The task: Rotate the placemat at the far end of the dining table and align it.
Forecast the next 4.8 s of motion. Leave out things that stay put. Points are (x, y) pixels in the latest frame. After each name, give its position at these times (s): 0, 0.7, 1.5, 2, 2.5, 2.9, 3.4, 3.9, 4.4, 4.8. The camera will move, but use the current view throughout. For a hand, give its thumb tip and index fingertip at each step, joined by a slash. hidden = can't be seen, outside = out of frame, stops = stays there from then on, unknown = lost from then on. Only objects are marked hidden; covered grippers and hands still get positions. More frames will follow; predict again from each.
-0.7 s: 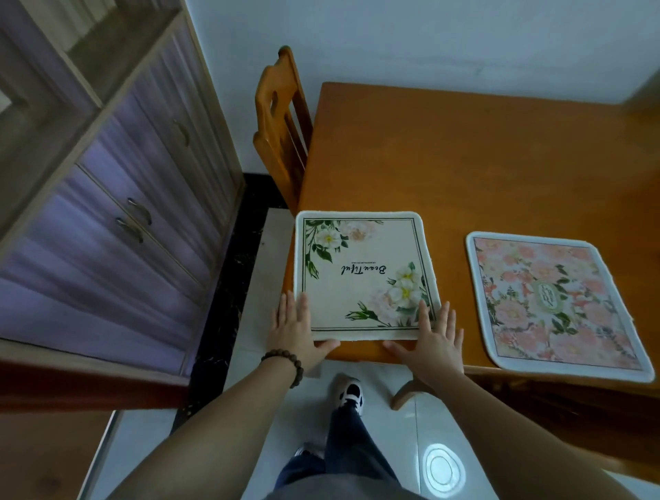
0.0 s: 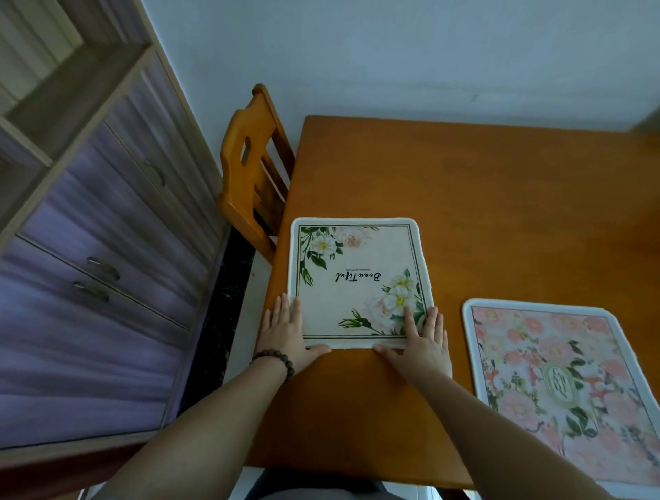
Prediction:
white floral placemat with lettering: (357, 279) (361, 203) (359, 172) (363, 172) (364, 176) (357, 178) (357, 176) (352, 170) (352, 170) (352, 175)
left hand: (332, 343)/(296, 292) (337, 250)/(307, 215) (357, 234)/(331, 203) (338, 205)/(316, 175) (328, 188)/(305, 163) (327, 205)/(303, 178) (326, 217)/(311, 187) (333, 229)/(322, 203) (324, 214)/(298, 183) (321, 218)/(298, 191)
right hand: (374, 341)/(412, 301) (372, 250)/(406, 222) (393, 206)/(406, 191) (354, 212)/(392, 199) (354, 217)/(390, 200) (359, 223)/(389, 200) (359, 235)/(383, 207) (389, 224)/(407, 196) (375, 222)/(406, 191) (376, 225)/(406, 199)

